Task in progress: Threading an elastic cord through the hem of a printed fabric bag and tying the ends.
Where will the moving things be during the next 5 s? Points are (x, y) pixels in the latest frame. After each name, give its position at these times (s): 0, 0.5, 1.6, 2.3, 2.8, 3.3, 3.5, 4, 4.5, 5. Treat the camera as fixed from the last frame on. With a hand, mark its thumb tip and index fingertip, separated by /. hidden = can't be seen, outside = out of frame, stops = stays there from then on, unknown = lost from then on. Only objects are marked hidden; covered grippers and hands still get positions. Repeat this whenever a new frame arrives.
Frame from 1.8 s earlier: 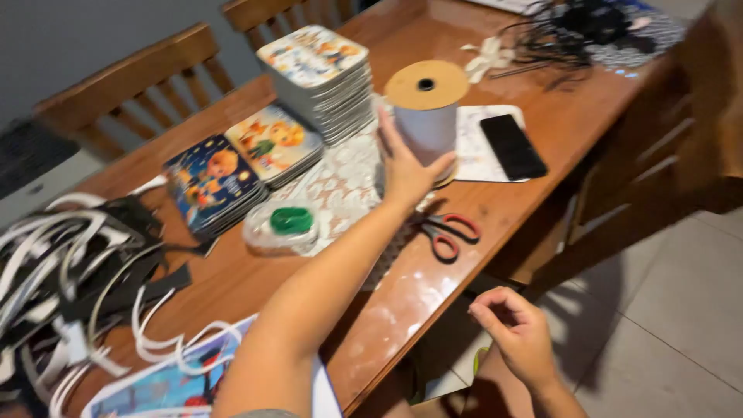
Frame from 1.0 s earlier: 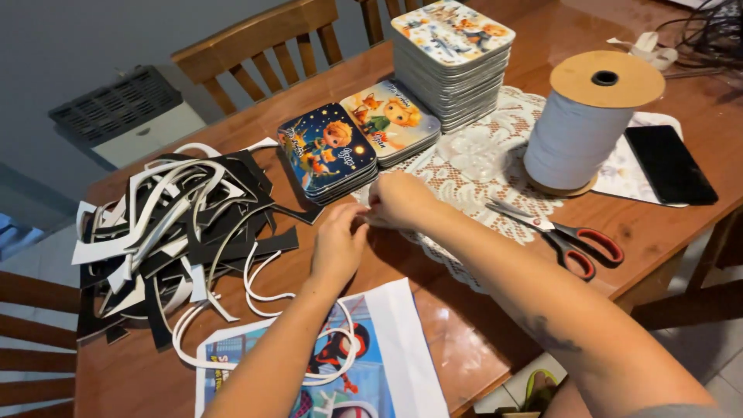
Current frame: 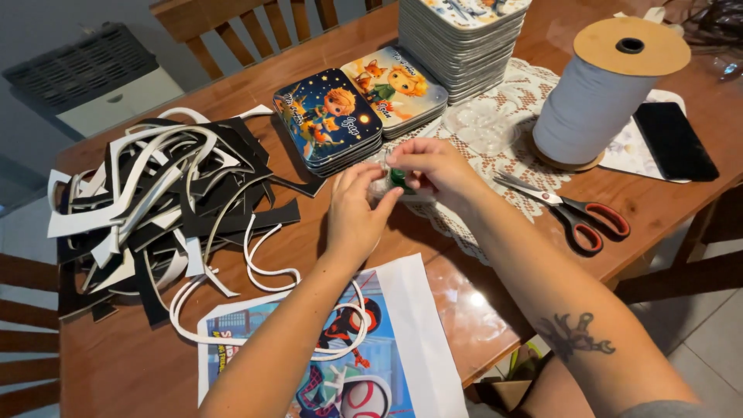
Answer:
printed Spider-Man fabric bag: (337, 354) (337, 354) (359, 355) (374, 360) (354, 375) stops
white elastic cord: (215, 340) (215, 340) (215, 340) (215, 340) (215, 340) (363, 319) (370, 318) (463, 252) (493, 288) (632, 343)
white elastic cord: (253, 267) (253, 267) (253, 267) (253, 267) (253, 267) (297, 266) (300, 270) (236, 290) (295, 251) (295, 251)
small metal safety pin: hidden (400, 179) (459, 242) stops
left hand: (401, 190)/(384, 176) (409, 189)/(412, 197) (408, 274)/(405, 265) (404, 276)/(407, 270) (328, 280)/(324, 275) (356, 340)/(356, 328) (369, 334)/(369, 321) (286, 257)/(293, 255) (453, 308)/(471, 253) (486, 348)/(473, 365)
right hand: (393, 163)/(393, 162) (403, 176)/(406, 183) (475, 227)/(476, 222) (429, 293)/(444, 280) (453, 263)/(453, 255) (396, 324)/(384, 311) (399, 306)/(391, 304) (644, 265)/(634, 263) (563, 370)/(568, 357) outside

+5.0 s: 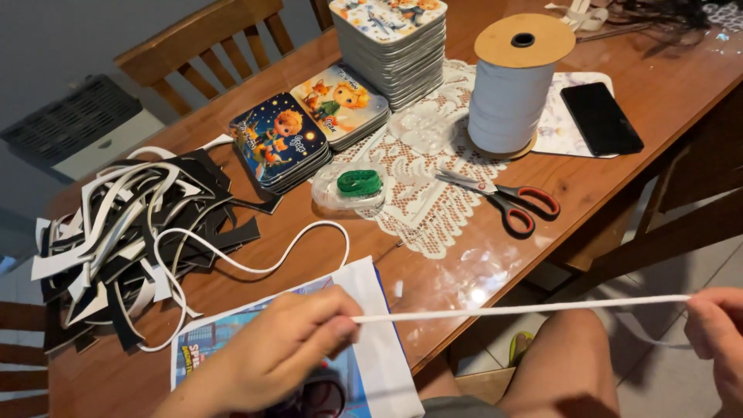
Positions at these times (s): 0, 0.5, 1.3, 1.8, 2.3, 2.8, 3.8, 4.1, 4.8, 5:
white elastic cord: (522, 309) (482, 317) (423, 360) (398, 338) (408, 327) (406, 329) (421, 324) (425, 328) (419, 324) (416, 328)
small metal safety pin: (402, 243) (402, 243) (403, 245) (411, 253) (424, 267) (426, 292) (438, 312) (437, 316) (436, 315) (441, 321)
left hand: (349, 324)/(352, 342) (353, 318)/(351, 303) (429, 379)/(432, 361) (418, 323)/(422, 309) (413, 299)/(412, 290) (406, 297)/(406, 292) (417, 315)/(429, 307) (420, 319)/(432, 310) (422, 320)/(430, 313) (420, 325)/(429, 318)
right hand: (695, 297)/(688, 319) (613, 328)/(607, 335) (409, 249)/(406, 238) (418, 229)/(419, 231) (440, 284)/(456, 267) (423, 311)/(420, 304) (433, 331)/(435, 321) (435, 335)/(434, 324) (431, 330)/(433, 320) (428, 335)/(436, 324)

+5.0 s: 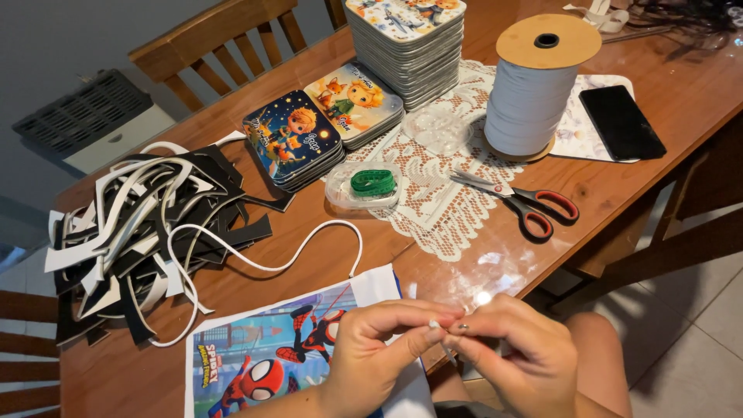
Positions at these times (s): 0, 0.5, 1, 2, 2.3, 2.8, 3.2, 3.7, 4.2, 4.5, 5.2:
printed Spider-Man fabric bag: (300, 360) (300, 360) (300, 360) (333, 374) (406, 351) (706, 353) (733, 349) (612, 346) (576, 316) (570, 311) (553, 326)
white elastic cord: (441, 337) (444, 341) (445, 339) (451, 354) (502, 369) (646, 410) outside outside (677, 327) (663, 339) (635, 364)
small metal safety pin: (461, 327) (445, 330) (440, 323) (418, 325) (506, 345) outside outside (728, 369) (666, 328) (635, 308) (611, 323)
left hand: (441, 332)/(450, 325) (446, 347)/(454, 331) (444, 339)/(442, 331) (390, 291)/(398, 255) (428, 292)/(473, 254) outside/(605, 321) outside/(736, 311) (626, 336)/(643, 300) (606, 303)/(611, 296) (606, 304)/(617, 296) (592, 329)/(573, 315)
right hand: (448, 342)/(456, 331) (450, 356)/(487, 313) (440, 356)/(489, 320) (427, 336)/(420, 332) (450, 326)/(441, 317) outside outside outside/(724, 384) (708, 320)/(682, 304) (674, 327)/(653, 312) (623, 331)/(616, 324)

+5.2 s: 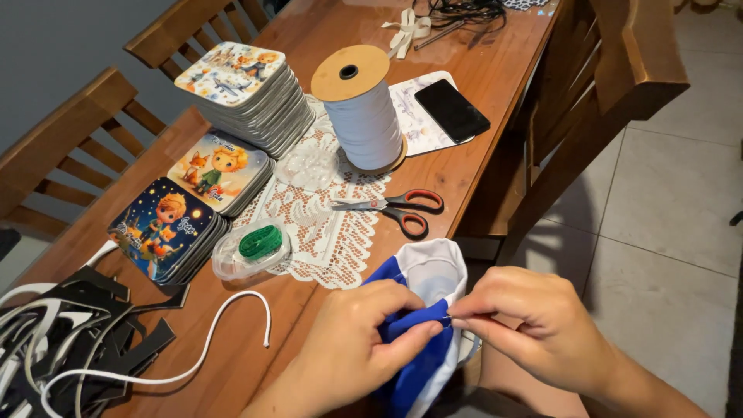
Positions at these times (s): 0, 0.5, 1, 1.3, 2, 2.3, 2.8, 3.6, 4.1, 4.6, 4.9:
printed Spider-Man fabric bag: (424, 331) (429, 332) (432, 339) (430, 351) (436, 340) (428, 341) (459, 325) (426, 360) (425, 375) (436, 358) (437, 355)
white elastic cord: (474, 346) (462, 351) hidden hidden hidden hidden (548, 314) (455, 389) hidden hidden hidden
small metal safety pin: (448, 317) (459, 343) hidden hidden hidden hidden hidden hidden hidden hidden hidden
left hand: (438, 328)/(425, 320) (443, 348)/(445, 350) (444, 356)/(430, 342) (446, 382)/(437, 334) (443, 359)/(445, 352) (453, 381)/(447, 373) (403, 293)/(398, 302) (448, 381)/(426, 330) (445, 386)/(439, 334) (445, 365)/(443, 314) (445, 374)/(438, 361)
right hand: (458, 320)/(452, 316) (469, 353)/(466, 343) (456, 351)/(459, 346) (463, 381)/(444, 358) (473, 375)/(459, 370) (467, 383)/(460, 374) (543, 284)/(552, 253) (448, 370)/(432, 356) (451, 390)/(430, 363) (453, 373)/(447, 348) (448, 381)/(447, 364)

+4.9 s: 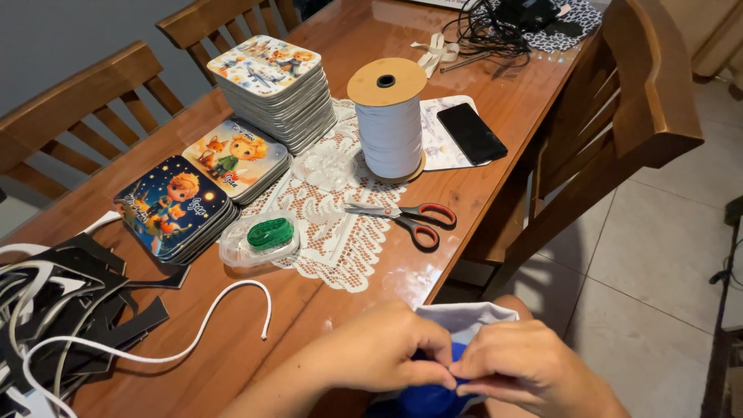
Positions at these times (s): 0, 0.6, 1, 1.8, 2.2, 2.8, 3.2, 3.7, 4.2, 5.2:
printed Spider-Man fabric bag: (447, 366) (442, 358) (441, 373) (443, 374) (443, 381) (446, 375) (451, 364) (491, 339) (455, 354) (464, 352)
left hand: (452, 386)/(445, 373) (450, 388)/(441, 372) (459, 389)/(463, 336) (432, 401)/(419, 374) (454, 402)/(460, 335) (460, 373)/(451, 357) (457, 362)/(431, 348) (462, 381)/(434, 369) (451, 417)/(457, 375) (455, 382)/(448, 375)
right hand: (459, 391)/(458, 376) (472, 386)/(458, 372) (466, 370)/(454, 364) (468, 386)/(436, 370) (472, 383)/(446, 374) (478, 365)/(454, 354) (476, 359)/(461, 330) (539, 335)/(518, 299) (470, 413)/(464, 396) (480, 405)/(475, 391)

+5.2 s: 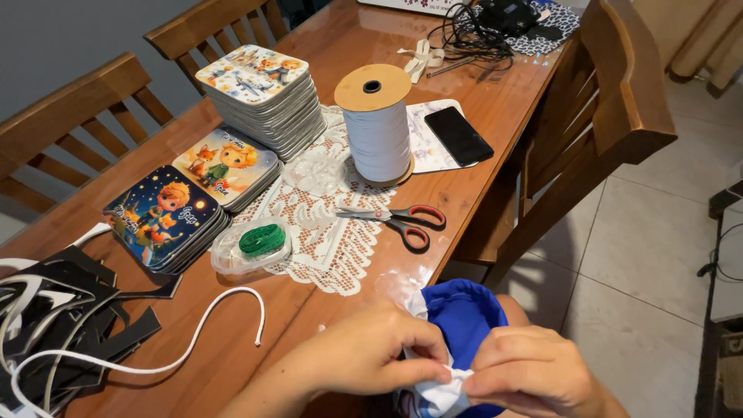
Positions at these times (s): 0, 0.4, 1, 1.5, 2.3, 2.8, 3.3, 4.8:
printed Spider-Man fabric bag: (455, 348) (455, 360) (460, 358) (483, 363) (455, 342) (442, 335) (441, 341) (448, 394)
left hand: (447, 378)/(441, 373) (464, 402)/(466, 353) (453, 363)/(454, 365) (417, 350)/(404, 353) (461, 399)/(458, 352) (450, 388)/(453, 377) (448, 387)/(444, 381) (459, 326)/(468, 317)
right hand: (471, 398)/(466, 386) (479, 407)/(462, 387) (488, 394)/(477, 376) (587, 390)/(597, 340) (471, 392)/(453, 375) (472, 405)/(462, 401) (474, 393)/(456, 380) (486, 358)/(477, 352)

